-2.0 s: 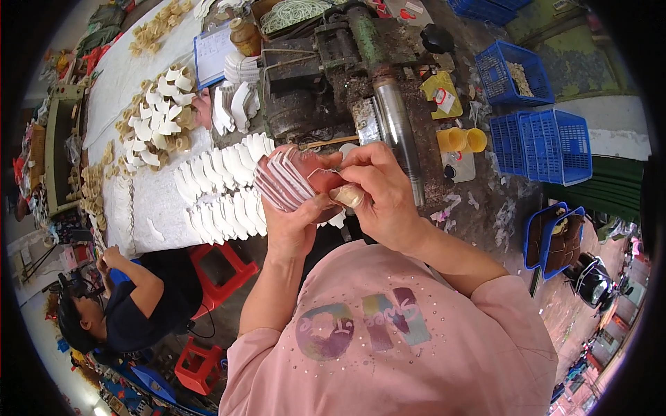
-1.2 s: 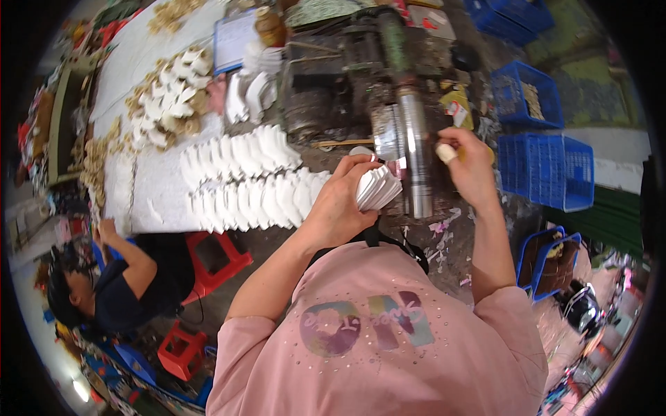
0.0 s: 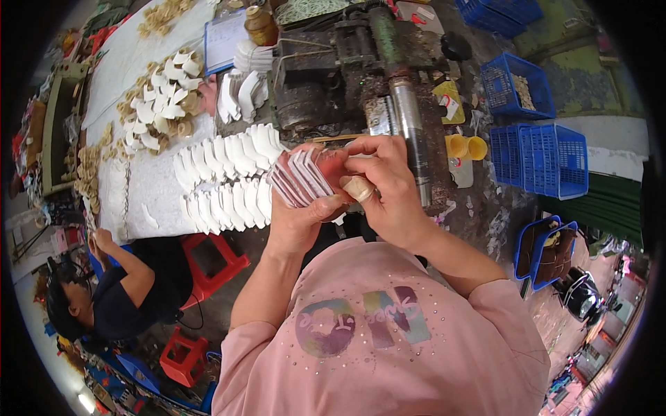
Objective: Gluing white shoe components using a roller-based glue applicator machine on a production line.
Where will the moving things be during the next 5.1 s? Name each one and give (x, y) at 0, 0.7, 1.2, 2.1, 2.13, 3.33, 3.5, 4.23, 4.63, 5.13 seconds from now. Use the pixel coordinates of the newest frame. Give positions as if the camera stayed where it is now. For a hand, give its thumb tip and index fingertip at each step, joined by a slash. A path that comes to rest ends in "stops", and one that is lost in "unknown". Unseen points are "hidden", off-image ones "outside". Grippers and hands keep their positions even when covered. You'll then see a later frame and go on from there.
stack of white and pink shoe pieces: (302, 178) (375, 184) (264, 190) (246, 220) (248, 221) (230, 220) (247, 229) (265, 241) (266, 239) (246, 198)
curved white and pink shoe piece: (335, 166) (431, 151) (284, 168) (251, 203) (252, 203) hidden hidden hidden hidden hidden
curved white and pink shoe piece: hidden hidden hidden hidden hidden (274, 184) (265, 181) (289, 193) (287, 193) hidden
left hand: (336, 201)/(314, 148) (365, 203)/(381, 157) (270, 205)/(267, 176) (246, 231)/(240, 209) (247, 232)/(241, 210) (234, 231)/(223, 210) (245, 234)/(243, 214) (271, 249)/(276, 232) (264, 252)/(268, 231) (275, 211)/(259, 166)
right hand: (348, 181)/(347, 165) (443, 145)/(439, 141) (443, 134)/(441, 122) (440, 131)/(437, 120) (440, 130)/(437, 119) (286, 192)/(278, 186) (279, 187)/(273, 179) (294, 215)/(292, 212) (302, 213)/(304, 206) (281, 195)/(279, 186)

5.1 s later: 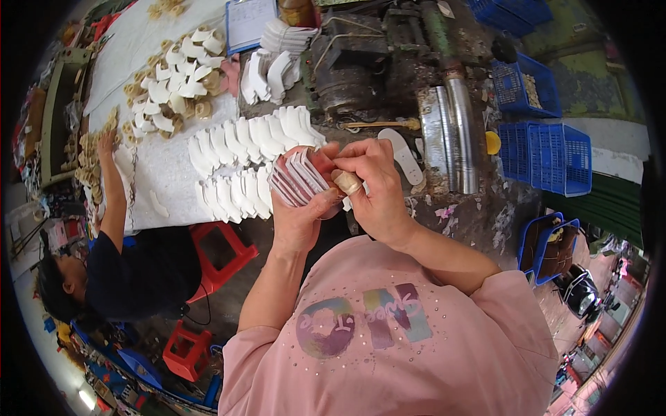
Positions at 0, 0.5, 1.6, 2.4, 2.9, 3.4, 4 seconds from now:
stack of white and pink shoe pieces: (299, 179) (328, 150) (248, 224) (360, 164) (356, 135) (427, 164) (243, 224)
curved white and pink shoe piece: (324, 164) (460, 132) (266, 186) hidden hidden hidden hidden
curved white and pink shoe piece: hidden hidden hidden (387, 150) (458, 132) (441, 138) (259, 192)
left hand: (337, 194)/(311, 145) (366, 165)/(347, 136) (262, 228)/(267, 204) (404, 179)/(375, 132) (390, 148)/(367, 120) (417, 186)/(430, 144) (250, 228)/(255, 207)
right hand: (335, 178)/(336, 167) (462, 142)/(466, 136) (485, 126)/(479, 109) (395, 163)/(398, 153) (468, 145)/(474, 140) (474, 126)/(473, 118) (485, 114)/(482, 104)

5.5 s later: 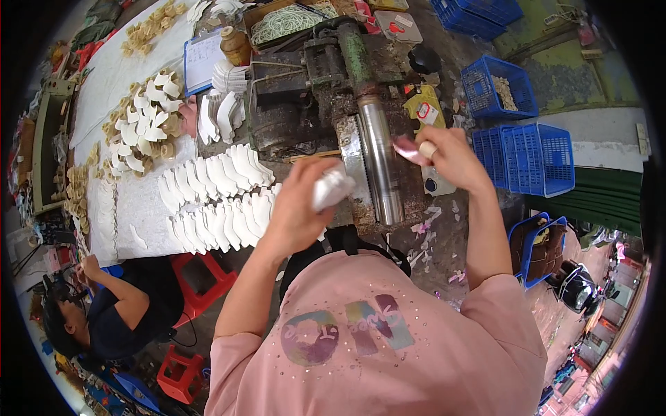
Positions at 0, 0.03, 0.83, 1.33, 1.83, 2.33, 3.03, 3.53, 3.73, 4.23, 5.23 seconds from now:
stack of white and pink shoe pieces: (332, 188) (342, 191) (197, 254) (202, 223) (266, 196) (276, 179) (227, 205) (197, 262) (198, 243) (252, 200) (239, 206)
curved white and pink shoe piece: (409, 151) (405, 157) (208, 224) hidden hidden hidden hidden hidden hidden hidden hidden
curved white and pink shoe piece: hidden hidden hidden hidden (292, 179) (418, 139) (241, 182) (200, 230) hidden hidden hidden
curved white and pink shoe piece: hidden hidden hidden hidden hidden hidden hidden hidden hidden (280, 187) (262, 185)
left hand: (322, 205)/(327, 163) (331, 209)/(345, 164) (205, 259)/(206, 238) (219, 238)/(209, 212) (304, 205)/(280, 167) (292, 184)/(279, 163) (231, 219)/(223, 189) (198, 267)/(202, 250) (197, 257)/(195, 236) (283, 209)/(262, 168) (243, 223)/(238, 194)
right hand: (423, 151)/(419, 146) (421, 155)/(417, 150) (417, 125)/(413, 115) (384, 160)/(374, 145) (307, 191)/(308, 185) (433, 137)/(436, 136) (422, 137)/(420, 127) (428, 122)/(427, 108) (419, 132)/(416, 118) (288, 197)/(293, 189) (429, 136)/(428, 124)

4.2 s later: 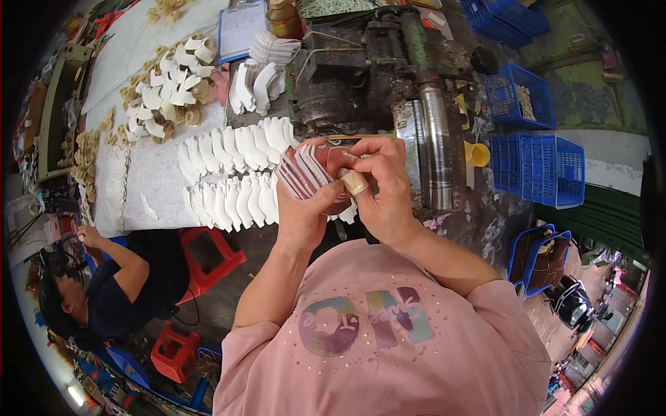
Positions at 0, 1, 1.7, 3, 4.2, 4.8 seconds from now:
stack of white and pink shoe pieces: (304, 173) (274, 182) (201, 229) (409, 181) (210, 201) (306, 169)
curved white and pink shoe piece: (338, 162) (303, 161) (205, 204) hidden hidden hidden
left hand: (340, 185)/(318, 141) (276, 200)/(276, 168) (203, 239)/(202, 222) (393, 201)/(409, 160) (215, 217)/(208, 193) (343, 179)/(313, 130)
right hand: (345, 174)/(353, 166) (472, 136)/(471, 124) (476, 126)/(475, 113) (452, 152)/(448, 146) (447, 129)/(444, 115) (341, 170)/(347, 163)

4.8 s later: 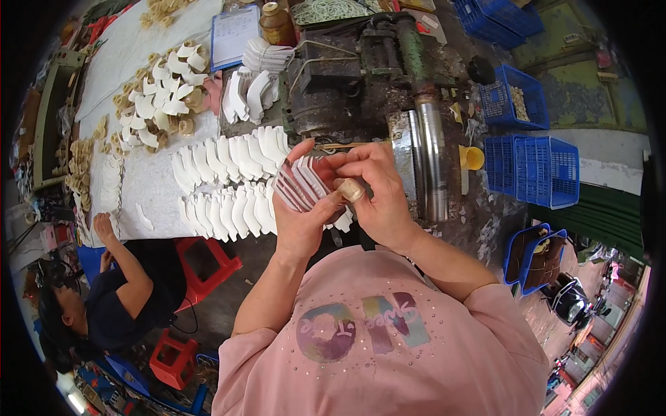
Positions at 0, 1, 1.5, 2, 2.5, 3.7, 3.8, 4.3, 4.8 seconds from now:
stack of white and pink shoe pieces: (303, 184) (339, 179) (405, 197) (195, 204) (186, 251) (383, 189) (403, 197) (245, 155) (283, 168)
curved white and pink shoe piece: (328, 172) (374, 173) (407, 160) (208, 182) (186, 217) hidden hidden hidden hidden
curved white and pink shoe piece: hidden hidden hidden hidden hidden (453, 155) (444, 171) (266, 132) hidden
left hand: (340, 194)/(308, 142) (367, 185)/(342, 143) (388, 216)/(406, 174) (204, 217)/(194, 189) (189, 257)/(191, 243) (376, 204)/(383, 161) (386, 211)/(404, 170) (257, 168)/(248, 139) (278, 183)/(279, 159)
right hand: (338, 184)/(344, 176) (398, 186)/(402, 179) (449, 162)/(444, 156) (471, 135)/(468, 114) (472, 125)/(472, 111) (464, 158)/(462, 154) (451, 164)/(447, 160) (456, 147)/(455, 139) (459, 143)/(458, 133)

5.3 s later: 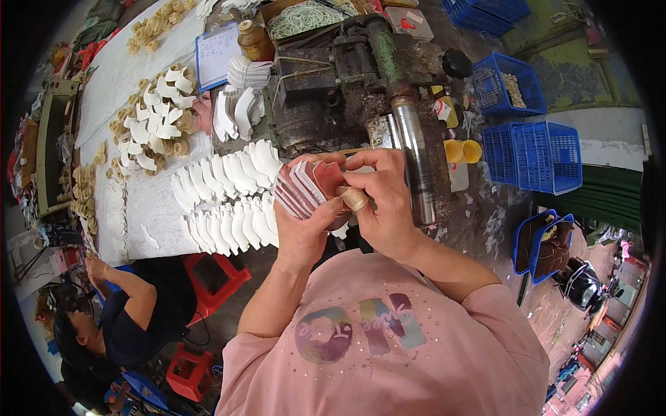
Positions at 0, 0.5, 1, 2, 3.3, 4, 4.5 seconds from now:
stack of white and pink shoe pieces: (301, 189) (380, 201) (255, 176) (303, 196) (242, 182) (305, 191) (300, 174)
curved white and pink shoe piece: (330, 178) (437, 166) (283, 154) hidden hidden hidden hidden
curved white and pink shoe piece: hidden hidden hidden (330, 182) (228, 166) hidden hidden
curved white and pink shoe piece: hidden hidden hidden hidden hidden (331, 180) (440, 147)
left hand: (342, 200)/(315, 156) (369, 214)/(381, 174) (269, 190)/(257, 159) (346, 210)/(321, 158) (237, 195)/(237, 170) (343, 212)/(331, 161) (329, 190)/(313, 152)
right hand: (341, 194)/(343, 181) (449, 162)/(444, 158) (445, 150)/(442, 139) (337, 195)/(340, 184) (443, 146)/(441, 137) (343, 193)/(343, 181) (445, 153)/(449, 149)

